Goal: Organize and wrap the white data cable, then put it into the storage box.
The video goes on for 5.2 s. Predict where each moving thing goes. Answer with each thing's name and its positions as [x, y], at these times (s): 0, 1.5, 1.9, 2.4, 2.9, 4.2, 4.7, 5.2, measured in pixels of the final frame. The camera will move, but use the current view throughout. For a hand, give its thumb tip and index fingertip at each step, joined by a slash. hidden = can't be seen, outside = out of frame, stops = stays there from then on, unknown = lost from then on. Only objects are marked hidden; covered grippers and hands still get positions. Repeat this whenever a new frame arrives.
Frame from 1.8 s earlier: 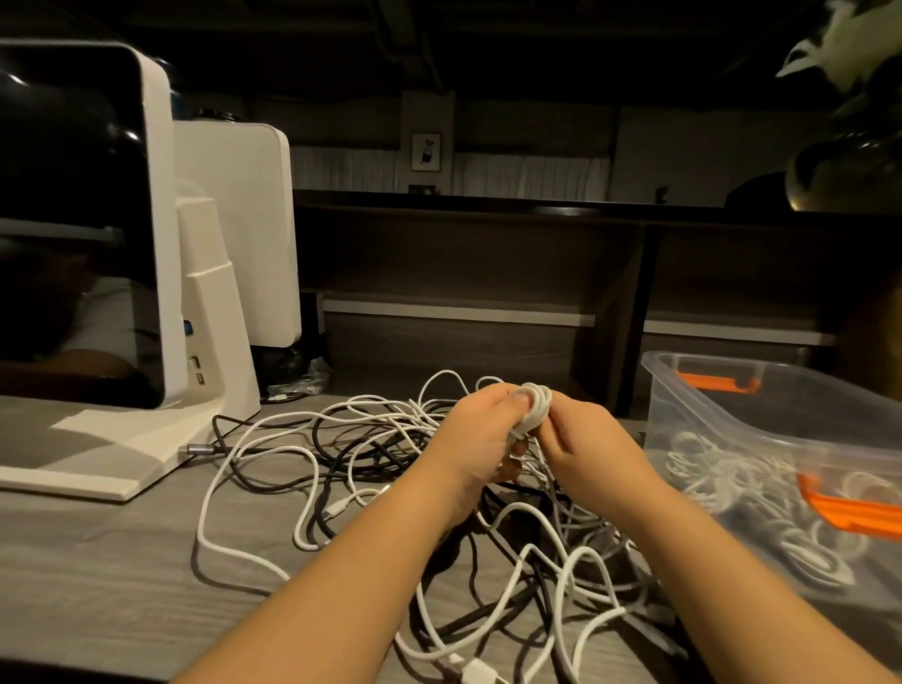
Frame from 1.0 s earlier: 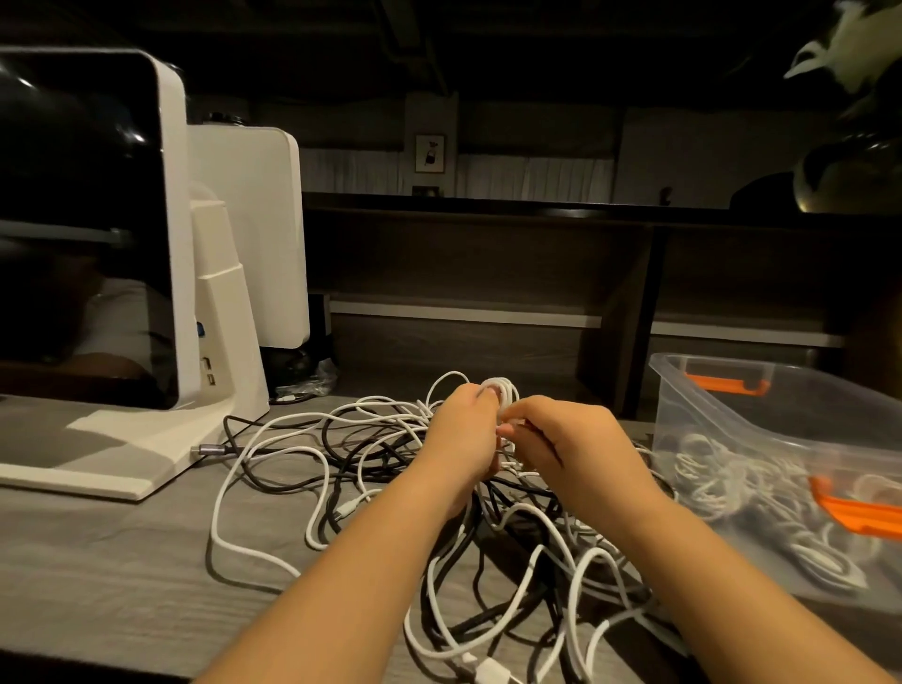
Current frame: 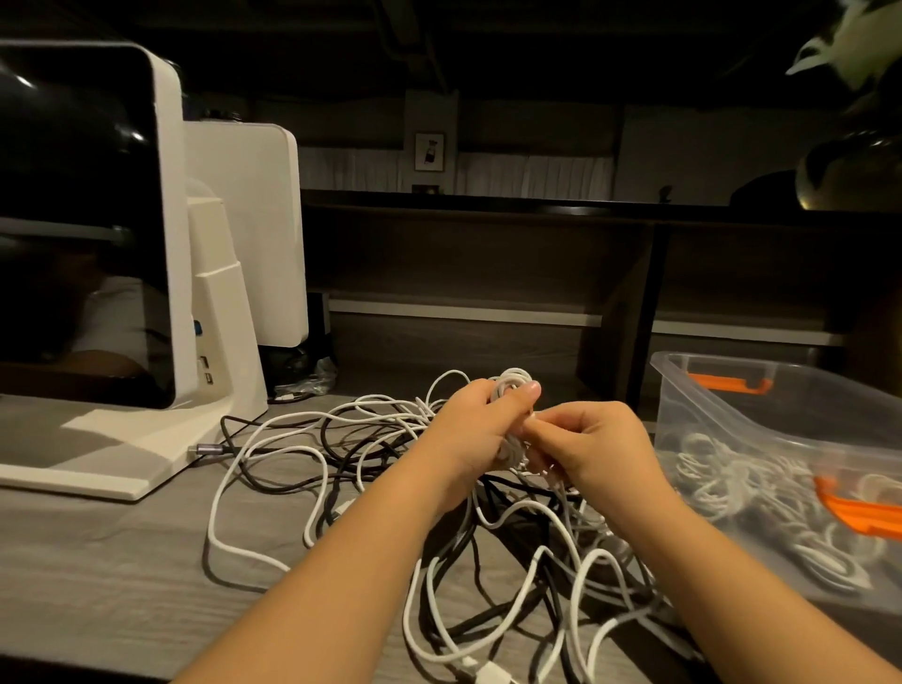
white data cable: [513, 417] [514, 424] [515, 420] [523, 431] [542, 429] [527, 427] [538, 427] [537, 420]
left hand: [538, 381]/[535, 406] [511, 377]/[537, 402] [521, 374]/[535, 393] [526, 392]/[542, 417] [533, 426]/[553, 422] [546, 443]/[545, 425] [541, 435]/[538, 418] [536, 417]/[534, 402]
right hand: [519, 415]/[511, 434] [524, 411]/[527, 431] [520, 413]/[521, 430] [521, 424]/[512, 394] [534, 442]/[539, 429] [534, 433]/[531, 434] [533, 436]/[530, 434] [538, 414]/[535, 425]

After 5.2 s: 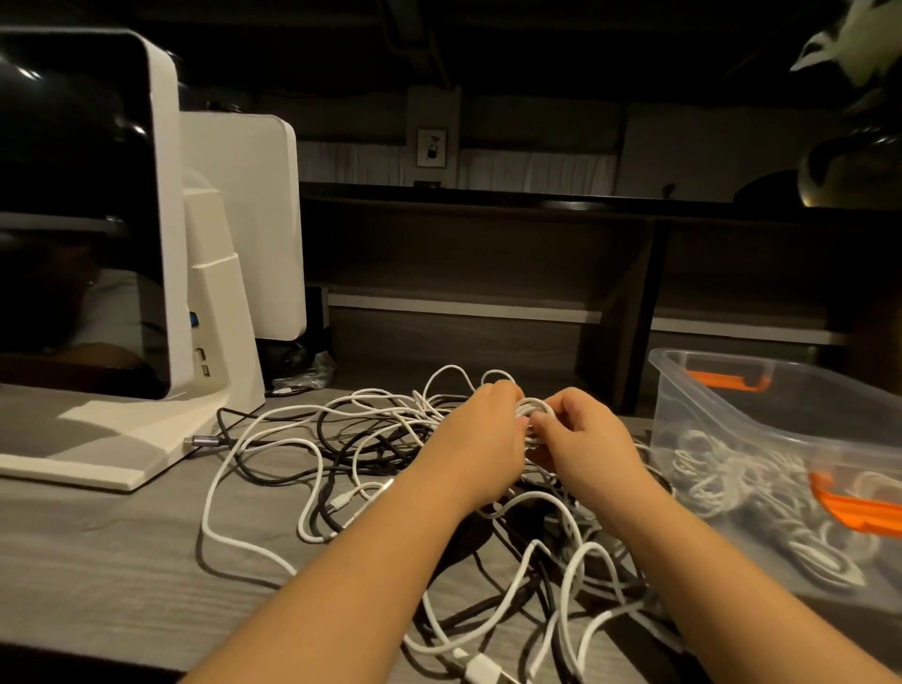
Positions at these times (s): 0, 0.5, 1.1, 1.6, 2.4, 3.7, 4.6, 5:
white data cable: [531, 415] [554, 379] [840, 409] hidden hidden hidden hidden hidden
white data cable: hidden hidden hidden hidden [547, 458] [539, 416] [467, 377] [436, 398]
left hand: [531, 412]/[530, 397] [555, 393]/[553, 370] [817, 393]/[784, 348] [600, 365]/[606, 358] [486, 367]/[510, 392] [481, 357]/[467, 405] [414, 335]/[428, 364] [404, 342]/[422, 363]
right hand: [532, 409]/[530, 420] [575, 376]/[571, 357] [840, 374]/[829, 347] [604, 370]/[580, 361] [503, 483]/[487, 485] [607, 379]/[601, 379] [544, 383]/[526, 430] [491, 456]/[521, 495]

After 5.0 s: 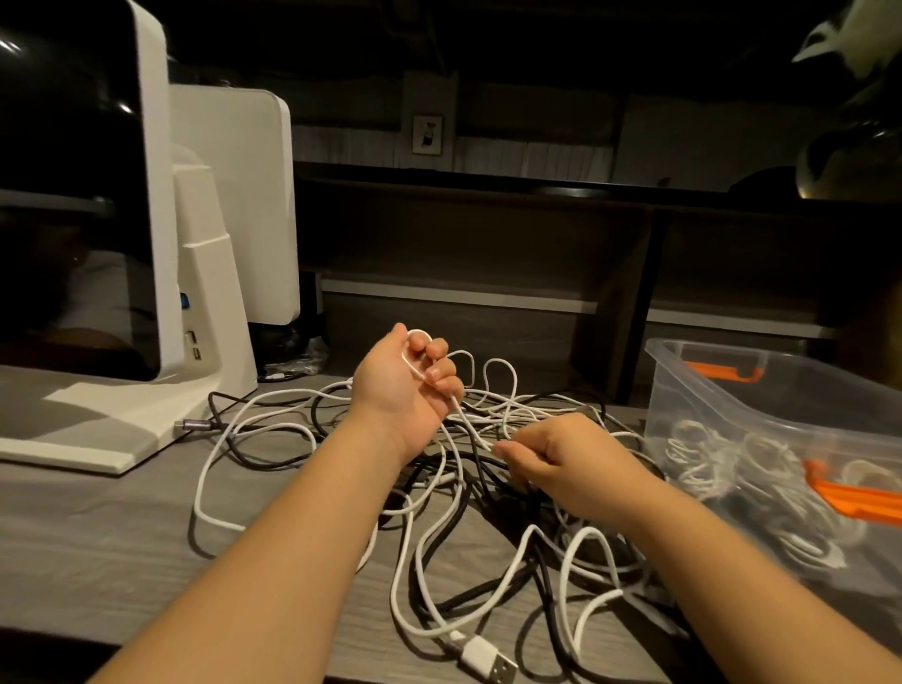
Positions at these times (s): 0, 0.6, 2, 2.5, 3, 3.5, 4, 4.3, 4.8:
white data cable: [434, 384] [494, 392] [398, 364] [484, 425] [491, 435] [514, 421] [488, 376] [460, 378] [417, 385]
left hand: [402, 327]/[421, 347] [480, 353]/[505, 363] [368, 314]/[401, 311] [520, 362]/[526, 431] [549, 388]/[532, 449] [533, 388]/[520, 425] [464, 340]/[511, 363] [426, 326]/[468, 329] [387, 333]/[415, 339]
right hand: [489, 442]/[518, 481] [480, 415]/[484, 414] [484, 452]/[466, 449] [501, 418]/[503, 413] [517, 415]/[515, 423] [537, 385]/[531, 416] [512, 405]/[509, 439] [469, 450]/[482, 477] [540, 394]/[563, 420]

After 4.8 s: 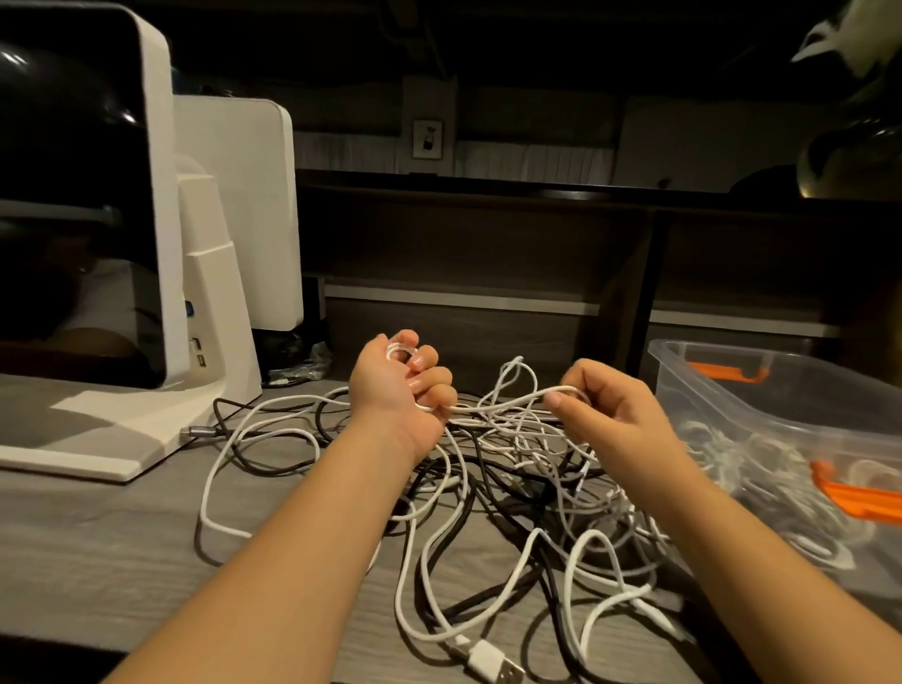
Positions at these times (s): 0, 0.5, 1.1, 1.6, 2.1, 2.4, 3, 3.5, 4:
white data cable: [420, 389] [409, 377] [495, 425] [509, 436] [525, 429] [500, 382] [476, 390] [393, 379] [410, 380]
left hand: [389, 337]/[417, 343] [371, 330]/[397, 331] [512, 350]/[535, 425] [556, 394]/[543, 437] [544, 389]/[544, 431] [492, 346]/[520, 372] [438, 341]/[479, 348] [346, 327]/[376, 327] [375, 330]/[399, 332]
right hand: [542, 397]/[566, 422] [505, 460]/[490, 466] [514, 415]/[515, 412] [526, 409]/[523, 409] [537, 389]/[528, 417] [555, 374]/[530, 396] [493, 427]/[504, 458] [536, 397]/[539, 427] [493, 448]/[475, 444]

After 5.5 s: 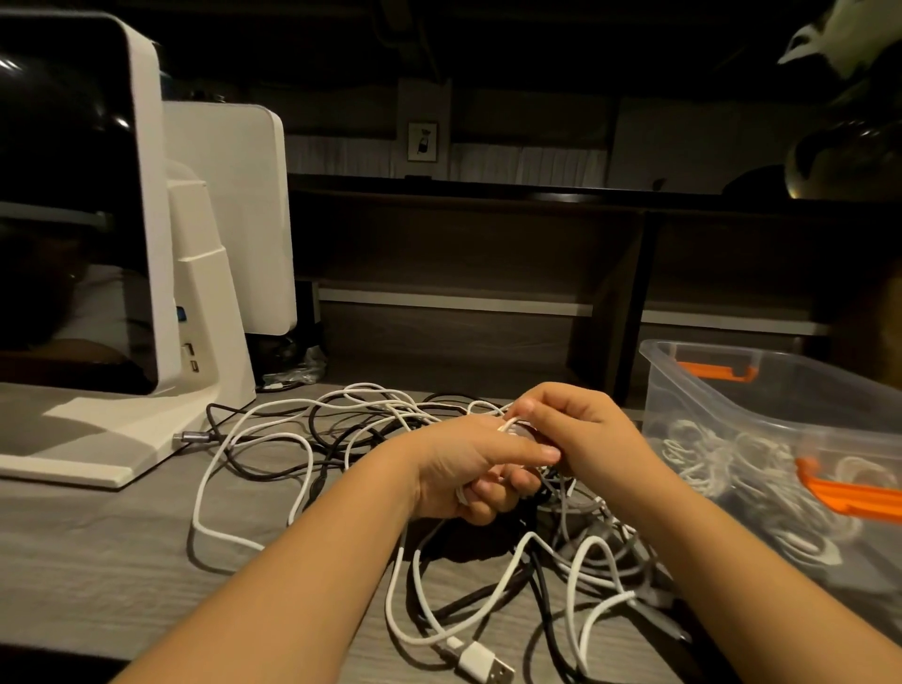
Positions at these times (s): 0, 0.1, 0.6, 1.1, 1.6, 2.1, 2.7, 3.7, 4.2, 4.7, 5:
white data cable: [505, 430] [521, 434] [478, 358] [469, 391] [411, 381] [434, 431] [501, 457] [465, 361] [447, 378] [434, 378] [411, 378]
left hand: [563, 449]/[554, 458] [556, 428]/[553, 453] [481, 338]/[501, 360] [441, 340]/[465, 339] [384, 338]/[395, 328] [377, 305]/[413, 331] [558, 404]/[558, 437] [448, 331]/[473, 347] [410, 325]/[438, 335] [390, 326]/[420, 332] [378, 331]/[398, 334]
right hand: [517, 398]/[504, 422] [530, 387]/[511, 421] [545, 380]/[544, 404] [484, 433]/[489, 469] [537, 396]/[517, 394] [463, 482]/[450, 479] [513, 399]/[512, 403] [516, 398]/[519, 431] [503, 420]/[494, 443] [477, 436]/[506, 480] [531, 387]/[535, 417]

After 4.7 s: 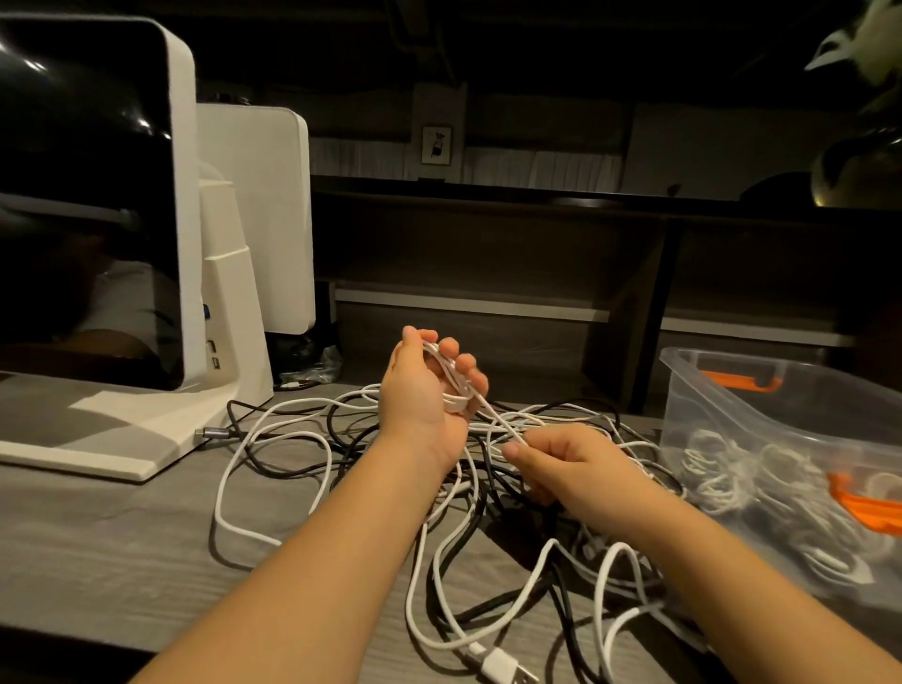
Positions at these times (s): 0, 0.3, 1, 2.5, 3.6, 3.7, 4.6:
white data cable: [454, 381] [431, 380] [469, 447] [485, 368] [473, 394] [469, 394] [423, 371]
left hand: [411, 328]/[440, 334] [398, 333]/[418, 336] [448, 321]/[480, 358] [483, 345]/[504, 373] [438, 342]/[466, 345] [441, 340]/[466, 346] [371, 311]/[415, 328]
right hand: [496, 441]/[525, 486] [552, 392]/[555, 422] [496, 471]/[479, 478] [553, 403]/[549, 417] [506, 445]/[504, 463] [502, 450]/[498, 468] [499, 493]/[489, 494]

